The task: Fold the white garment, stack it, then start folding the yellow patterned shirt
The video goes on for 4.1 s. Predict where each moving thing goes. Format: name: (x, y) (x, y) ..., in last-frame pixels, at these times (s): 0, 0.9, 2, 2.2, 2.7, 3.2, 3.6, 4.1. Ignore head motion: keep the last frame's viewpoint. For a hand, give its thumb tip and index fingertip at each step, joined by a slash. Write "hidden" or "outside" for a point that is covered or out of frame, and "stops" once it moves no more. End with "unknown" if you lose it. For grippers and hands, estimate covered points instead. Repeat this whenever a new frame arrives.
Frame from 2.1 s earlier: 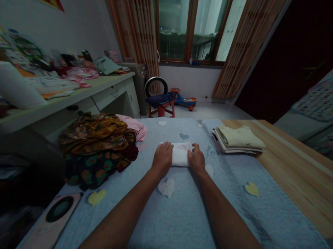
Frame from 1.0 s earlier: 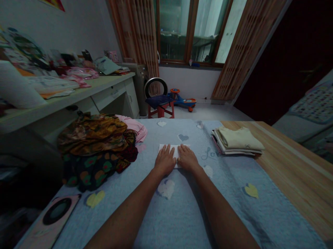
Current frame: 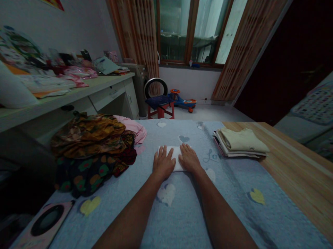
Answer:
left hand: (174, 159)/(172, 149) (172, 157)/(172, 149) (172, 158)/(171, 147) (172, 156)/(174, 148) (173, 158)/(172, 149) (172, 157)/(172, 149) (160, 153)/(154, 147) (162, 154)/(157, 155)

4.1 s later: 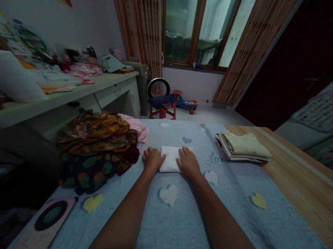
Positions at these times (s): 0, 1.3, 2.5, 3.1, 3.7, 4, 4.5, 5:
white garment: (175, 159) (179, 158) (184, 160) (182, 171) (184, 171) (184, 171) (185, 172) (182, 172)
left hand: (165, 155)/(160, 155) (174, 156)/(177, 147) (175, 152)/(177, 150) (169, 157)/(166, 149) (189, 178)/(190, 167) (188, 178)/(189, 166) (183, 174)/(185, 164) (180, 171)/(183, 162)
right hand: (177, 159)/(179, 150) (172, 152)/(174, 152) (196, 155)/(190, 153) (198, 164)/(199, 161) (198, 161)/(197, 159) (198, 158)/(197, 160) (199, 159)/(198, 158) (189, 165)/(185, 164)

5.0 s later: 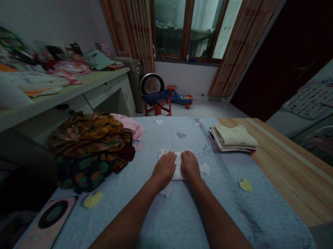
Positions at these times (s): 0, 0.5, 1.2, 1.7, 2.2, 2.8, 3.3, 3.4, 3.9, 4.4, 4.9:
left hand: (175, 165)/(177, 156) (161, 154)/(163, 148) (160, 150)/(161, 148) (162, 151)/(163, 148) (167, 158)/(169, 156) (171, 165)/(171, 153) (172, 163)/(173, 154) (173, 163)/(175, 155) (175, 168)/(176, 157) (175, 169)/(176, 157) (162, 159)/(159, 154)
right hand: (183, 159)/(180, 158) (180, 159)/(176, 155) (171, 165)/(171, 154) (171, 165)/(171, 154) (182, 159)/(177, 154) (178, 162)/(177, 152) (184, 158)/(182, 151) (184, 159)/(179, 157) (181, 163)/(178, 154) (179, 162)/(180, 150) (194, 158)/(197, 156)

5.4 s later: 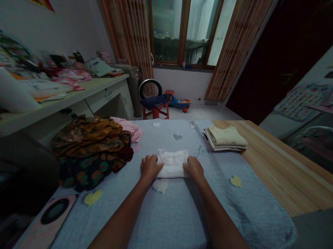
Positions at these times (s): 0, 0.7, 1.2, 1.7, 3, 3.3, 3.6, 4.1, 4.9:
white garment: (173, 164) (184, 158) (223, 139) (233, 131) (229, 135) stops
left hand: (161, 164)/(157, 162) (174, 154)/(169, 143) (208, 139)/(211, 134) (221, 132)/(219, 126) (223, 138)/(219, 132) (223, 138)/(218, 132) (219, 138)/(215, 129) (167, 166)/(168, 156) (149, 172)/(150, 162)
right hand: (186, 163)/(187, 162) (196, 157)/(194, 151) (233, 141)/(232, 141) (244, 131)/(242, 131) (223, 135)/(221, 131) unknown

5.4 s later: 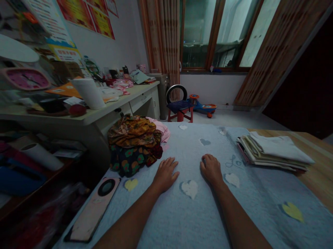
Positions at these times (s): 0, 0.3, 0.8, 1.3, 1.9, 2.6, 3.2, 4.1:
yellow patterned shirt: (134, 131) (134, 131) (134, 131) (134, 132) (158, 153) (183, 159) (179, 161) (186, 173)
left hand: (178, 173)/(178, 163) (175, 171)/(177, 164) (145, 142)/(146, 130) (144, 136)/(146, 130) (189, 175)/(196, 169) (167, 174)/(166, 158) (164, 168)/(167, 166) (178, 178)/(182, 167)
right hand: (203, 162)/(202, 159) (203, 162)/(202, 159) (203, 162)/(202, 160) (203, 162)/(202, 159) (193, 171)/(187, 160) (217, 156)/(213, 153) (206, 163)/(204, 155) (218, 160)/(218, 155)

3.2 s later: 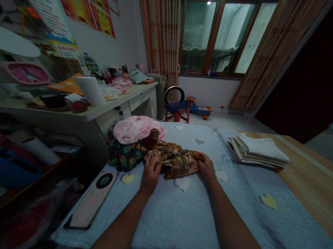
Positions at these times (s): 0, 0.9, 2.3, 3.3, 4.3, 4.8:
yellow patterned shirt: (174, 159) (181, 170) (183, 166) (183, 170) (179, 176) (182, 171)
left hand: (160, 163)/(163, 161) (173, 173)/(177, 163) (171, 176)/(172, 175) (175, 182)/(178, 178) (144, 171)/(145, 172) (166, 175)/(169, 162)
right hand: (199, 160)/(197, 153) (209, 157)/(210, 153) unknown

